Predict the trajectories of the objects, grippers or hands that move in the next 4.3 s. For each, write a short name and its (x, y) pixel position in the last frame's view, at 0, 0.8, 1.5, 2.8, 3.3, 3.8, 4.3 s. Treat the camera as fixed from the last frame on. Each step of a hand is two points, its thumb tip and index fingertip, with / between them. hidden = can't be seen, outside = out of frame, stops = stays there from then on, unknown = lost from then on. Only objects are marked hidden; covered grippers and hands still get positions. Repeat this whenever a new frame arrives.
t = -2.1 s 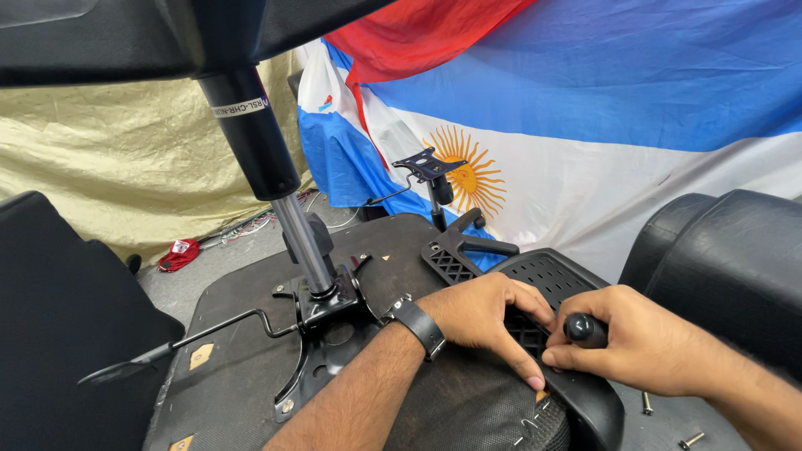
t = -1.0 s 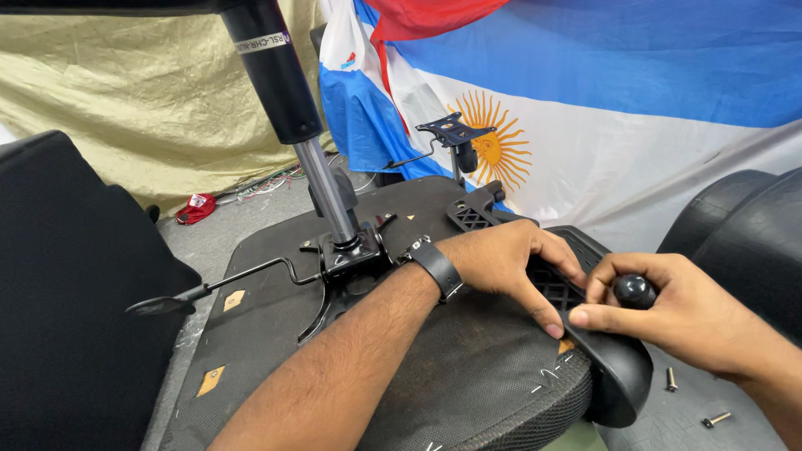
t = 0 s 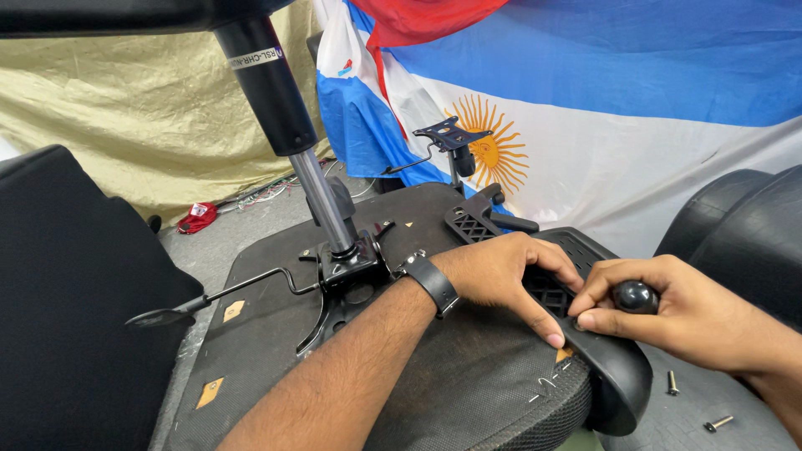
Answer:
black-handled screwdriver: (634, 297) (632, 285) (619, 289) (620, 280) (628, 293) stops
left hand: (552, 346)/(578, 296) (549, 344)/(574, 296) (550, 343)/(572, 289) (553, 351)/(575, 281) (554, 354)/(579, 277) (552, 356)/(578, 279) (552, 352)/(582, 270)
right hand: (582, 323)/(578, 318) (588, 322)/(593, 310) (575, 322)/(587, 318) (576, 317)/(595, 305) (581, 324)/(580, 312) (579, 323)/(578, 314) (576, 319)/(573, 312)

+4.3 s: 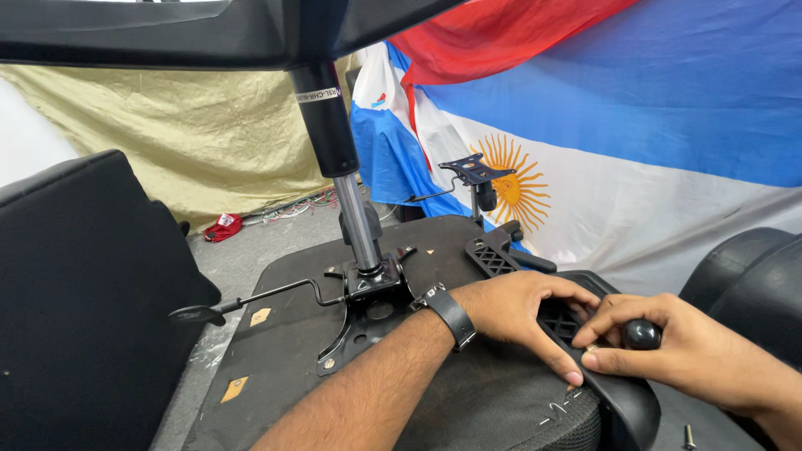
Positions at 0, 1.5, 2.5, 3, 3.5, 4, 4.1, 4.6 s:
black-handled screwdriver: (640, 335) (658, 231) (630, 223) (605, 239) (598, 235) (606, 241) (608, 241) (605, 247)
left hand: (568, 383)/(599, 308) (587, 362)/(587, 349) (589, 364)/(599, 346) (577, 334)/(598, 311) (615, 264)/(598, 250) (645, 266)/(615, 246) (639, 257)/(615, 235) (646, 257)/(608, 234)
right hand: (592, 355)/(588, 348) (686, 100)/(673, 154) (645, 108)/(621, 141) (608, 125)/(603, 135) (567, 185)/(609, 153) (586, 191)/(633, 161) (599, 179)/(637, 160) (589, 200)/(630, 167)

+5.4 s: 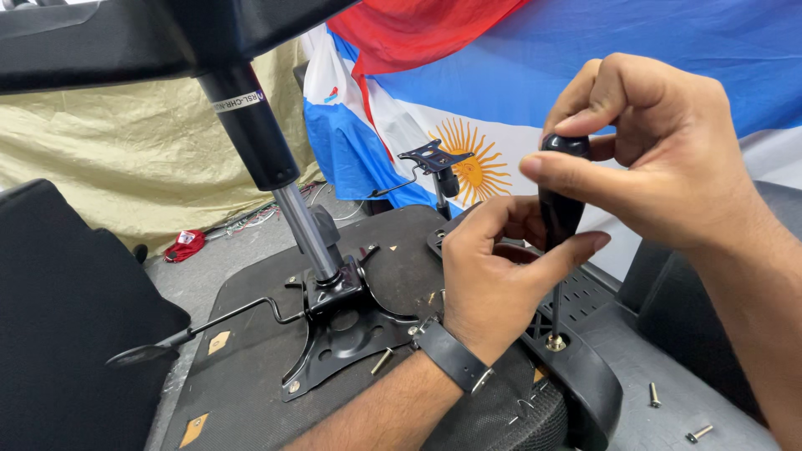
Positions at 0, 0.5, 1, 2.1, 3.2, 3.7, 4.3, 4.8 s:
black-handled screwdriver: (559, 229) (532, 237) (538, 236) stops
silver screw: (555, 341) (552, 342) (547, 350) (544, 350) (545, 351) (541, 349) (543, 351) (551, 352)
left hand: (594, 241)/(555, 222) (555, 240)/(547, 215) (577, 240)/(540, 212) (573, 244)/(540, 194) (584, 247)/(548, 216) (572, 240)/(541, 198) (568, 240)/(540, 197) (570, 239)/(545, 211)
right hand: (539, 165)/(586, 141) (513, 210)/(520, 156) (527, 178)/(540, 153) (536, 177)/(546, 161) (506, 184)/(537, 150) (517, 164)/(534, 145) (531, 172)/(528, 147) (509, 186)/(543, 156)

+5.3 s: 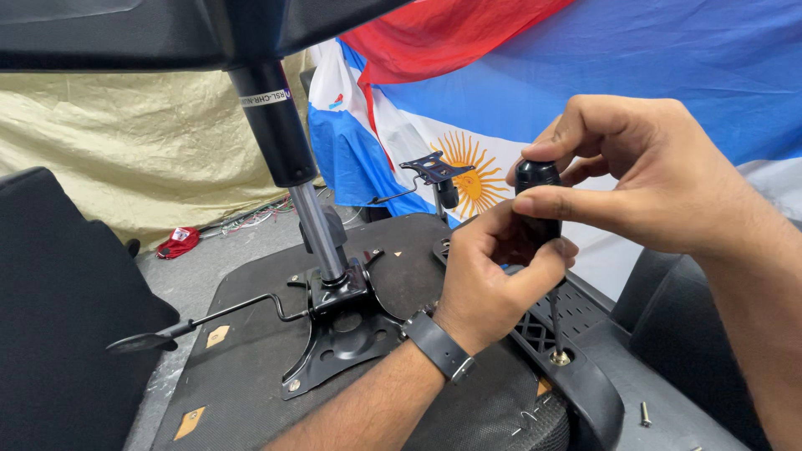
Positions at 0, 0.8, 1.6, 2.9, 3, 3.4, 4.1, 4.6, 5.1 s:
black-handled screwdriver: (545, 242) (551, 245) (547, 243) (542, 245) (543, 243) (542, 241) (551, 242) (558, 246) (561, 246)
left hand: (574, 244)/(560, 227) (574, 250)/(562, 218) (585, 242)/(545, 223) (580, 248)/(547, 224) (580, 244)/(544, 220) (575, 241)/(546, 217) (567, 239)/(548, 197) (580, 245)/(565, 222) (581, 252)/(559, 211)
right hand: (535, 202)/(545, 167) (542, 185)/(571, 173) (524, 197)/(547, 164) (520, 189)/(541, 161) (521, 191)/(541, 160) (535, 188)/(538, 162) (535, 178)/(542, 161) (533, 188)/(555, 162) (545, 183)/(572, 162)

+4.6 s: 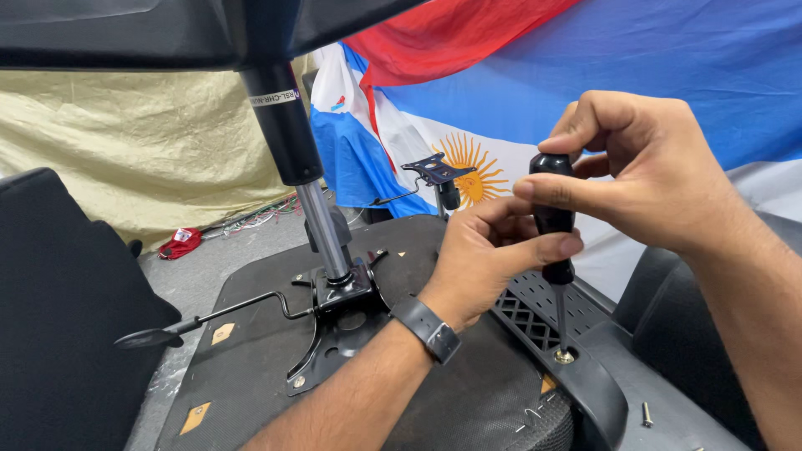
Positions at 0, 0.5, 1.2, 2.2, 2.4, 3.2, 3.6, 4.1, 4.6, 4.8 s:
left hand: (578, 242)/(564, 220) (579, 249)/(558, 210) (603, 246)/(577, 236) (583, 235)/(549, 224) (574, 232)/(555, 218) (560, 226)/(568, 222) (580, 225)/(549, 225) (602, 241)/(567, 220) (589, 253)/(570, 221) (589, 247)/(563, 218)
right hand: (533, 187)/(553, 162) (544, 182)/(570, 162) (526, 166)/(587, 162) (526, 179)/(561, 163) (542, 175)/(555, 158) (547, 205)/(553, 165) (542, 195)/(565, 162) (537, 200)/(561, 166) (535, 205)/(555, 166) (544, 198)/(562, 168)

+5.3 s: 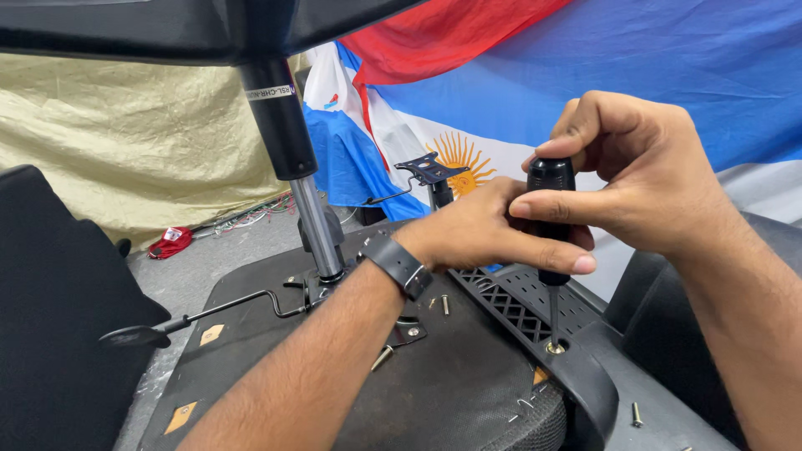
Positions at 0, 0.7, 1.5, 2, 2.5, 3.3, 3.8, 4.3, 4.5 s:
black-handled screwdriver: (553, 243) (548, 243) (547, 243) (556, 249) (554, 252) (565, 252) (561, 255) (572, 256) (573, 252)
left hand: (576, 261)/(578, 246) (552, 253)/(535, 236) (565, 244)/(541, 233) (576, 264)/(560, 235) (570, 270)/(573, 229) (569, 276)/(570, 243) (573, 277)/(553, 255) (572, 284)/(576, 262) (593, 274)/(568, 262)
right hand: (531, 199)/(553, 165) (545, 189)/(548, 168) (526, 186)/(545, 164) (530, 201)/(564, 174) (541, 205)/(568, 180) (556, 211)/(593, 180) (550, 198)/(588, 178) (560, 205)/(606, 180) (549, 199)/(610, 177)

